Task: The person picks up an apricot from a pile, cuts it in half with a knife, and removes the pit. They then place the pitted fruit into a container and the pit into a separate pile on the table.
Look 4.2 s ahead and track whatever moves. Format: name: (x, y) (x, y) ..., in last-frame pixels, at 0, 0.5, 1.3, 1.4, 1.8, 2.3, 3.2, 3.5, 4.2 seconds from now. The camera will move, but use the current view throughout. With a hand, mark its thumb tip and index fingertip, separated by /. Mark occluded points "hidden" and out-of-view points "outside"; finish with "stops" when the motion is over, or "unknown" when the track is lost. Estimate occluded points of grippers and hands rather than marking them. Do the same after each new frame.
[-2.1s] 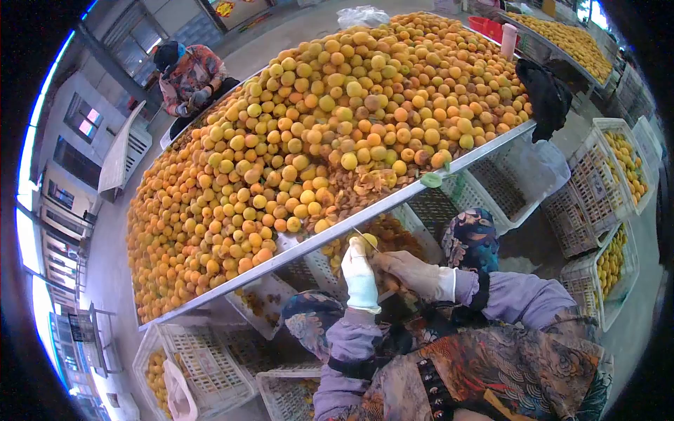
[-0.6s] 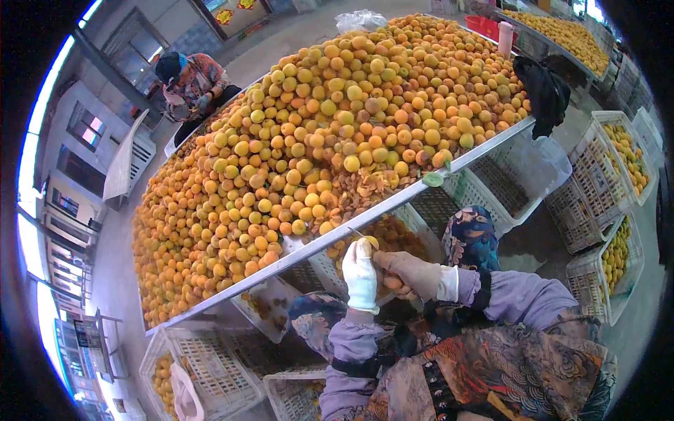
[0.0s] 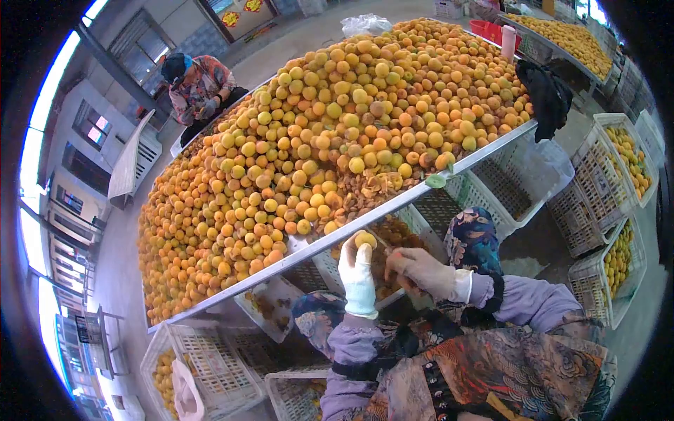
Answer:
red-handled pitting knife: (390, 253) (394, 234) (380, 227) (386, 225) (405, 232) (402, 262) (394, 258) stops
yellow apricot: (365, 242) (386, 255) (382, 254) (382, 254) (380, 253) (381, 253) (383, 251) stops
left hand: (367, 246)/(363, 234) (398, 259)/(374, 241) (371, 247)/(371, 239) (384, 249)/(375, 238) (390, 261)/(374, 244) (390, 262)/(380, 247) (375, 249)/(376, 241) (372, 250)/(382, 248) (372, 247)/(380, 241)
right hand: (386, 260)/(391, 274) (380, 237)/(383, 248) (374, 232)/(379, 239) (377, 231)/(381, 240) (401, 234)/(402, 247) (407, 266)/(411, 286) (397, 260)/(402, 284) (393, 258)/(398, 283) (396, 260)/(396, 285)

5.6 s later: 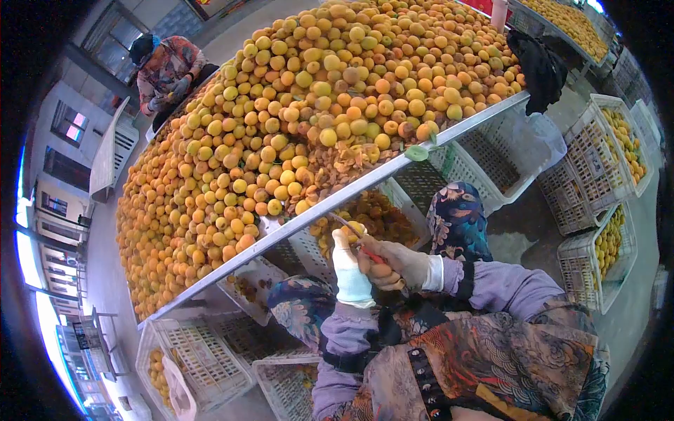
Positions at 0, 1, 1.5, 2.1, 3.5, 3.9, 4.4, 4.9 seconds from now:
red-handled pitting knife: (365, 249) (382, 181) (379, 216) (374, 236) (401, 192) (399, 184) (390, 168) (401, 123)
yellow apricot: (353, 232) (359, 258) (376, 262) hidden (388, 262) (394, 253) (388, 248) hidden
left hand: (336, 232)/(359, 226) (350, 250)/(366, 247) (367, 243)/(370, 235) (355, 242)/(373, 235) (388, 257)/(385, 250) (382, 246)/(393, 251) (381, 239)/(388, 239) (296, 187)/(297, 185)
right hand: (370, 236)/(369, 269) (370, 185)/(373, 217) (351, 233)/(360, 238) (354, 242)/(362, 246) (383, 194)/(395, 210) (383, 186)/(387, 204) (372, 171)/(382, 192) (388, 121)/(388, 142)

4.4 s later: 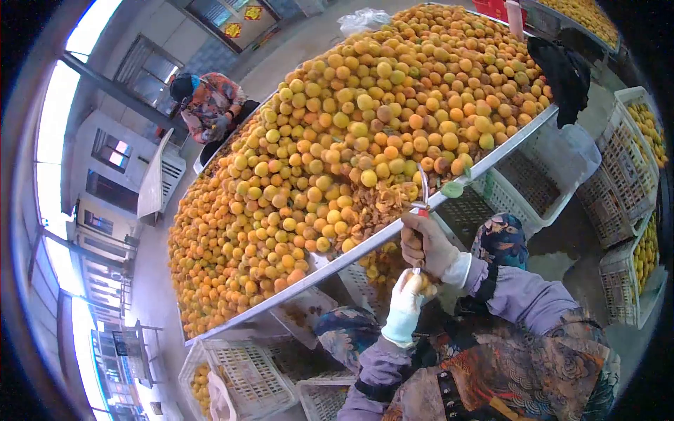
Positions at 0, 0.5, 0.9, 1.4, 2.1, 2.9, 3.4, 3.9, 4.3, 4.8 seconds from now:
red-handled pitting knife: (422, 213) (431, 168) (443, 168) (447, 169) (421, 192) (403, 220) (391, 274) (395, 288) (394, 294) (392, 286)
brownish apricot: hidden hidden hidden (333, 212) (384, 268) hidden hidden hidden hidden hidden
orange apricot: hidden hidden hidden hidden hidden (298, 246) (361, 266) (371, 274) (369, 280) (378, 275)
left hand: (417, 277)/(424, 275) (340, 229)/(341, 227) (339, 205)/(339, 207) (341, 205)/(334, 204) (390, 269)/(382, 264) (306, 249)/(293, 240) (360, 278)/(355, 254) (376, 285)/(366, 264) (370, 289)/(364, 269) (374, 280)/(374, 264)
right hand: (407, 216)/(415, 236) (418, 167)/(420, 187) (431, 167)/(432, 183) (434, 168)/(435, 183) (409, 199)/(415, 209) (398, 225)/(400, 231) (396, 280)/(397, 296) (398, 293)/(398, 311) (394, 301)/(396, 315) (393, 293)/(391, 303)

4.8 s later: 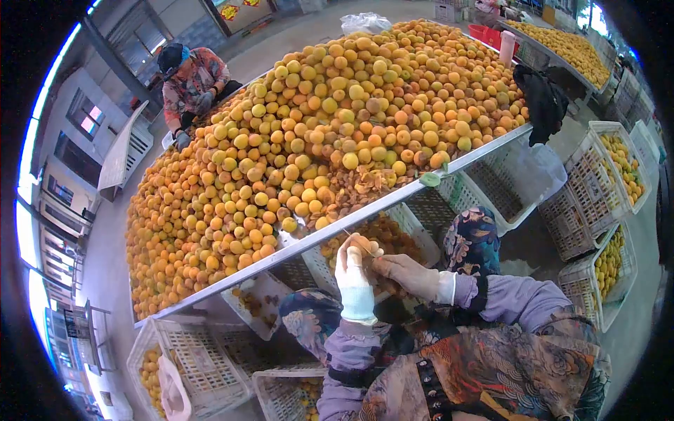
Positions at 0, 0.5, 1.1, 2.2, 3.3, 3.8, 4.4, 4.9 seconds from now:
red-handled pitting knife: (374, 259) (374, 259) (377, 264) (393, 238) (380, 246) (389, 230) (383, 232) (383, 225)
orange apricot: (360, 246) (366, 250) (368, 253) (377, 260) (374, 273) (362, 265) (354, 263) (355, 267)
left hand: (357, 250)/(355, 236) (356, 251)/(369, 247) (354, 249)/(372, 250) (382, 265)/(368, 250) (357, 258)/(369, 258) (344, 261)/(367, 254) (334, 257)/(357, 251) (329, 261)/(361, 259)
right hand: (376, 264)/(370, 278) (376, 264)/(369, 273) (377, 266)/(373, 277) (387, 243)/(382, 254) (372, 252)/(375, 258) (379, 237)/(380, 243) (374, 240)/(379, 243) (377, 234)/(380, 234)

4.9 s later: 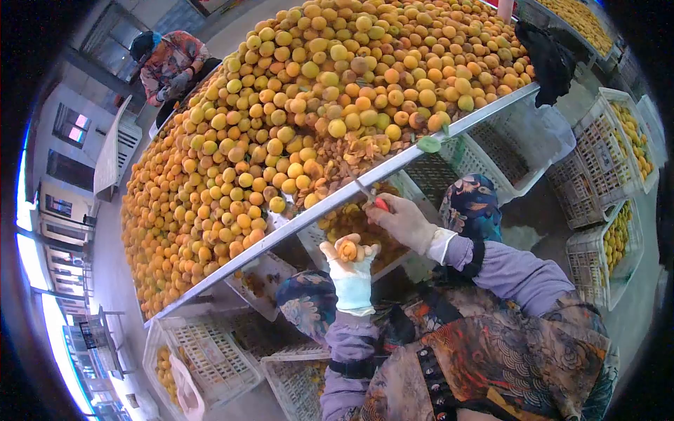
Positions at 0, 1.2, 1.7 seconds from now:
red-handled pitting knife: (377, 201) (403, 179) (414, 172)
orange apricot: (349, 250) (385, 242) (386, 235)
left hand: (319, 246)/(354, 241) (360, 229)/(382, 222) (365, 225)/(387, 227)
right hand: (371, 212)/(375, 210) (384, 181)/(387, 204) (399, 170)/(411, 192)

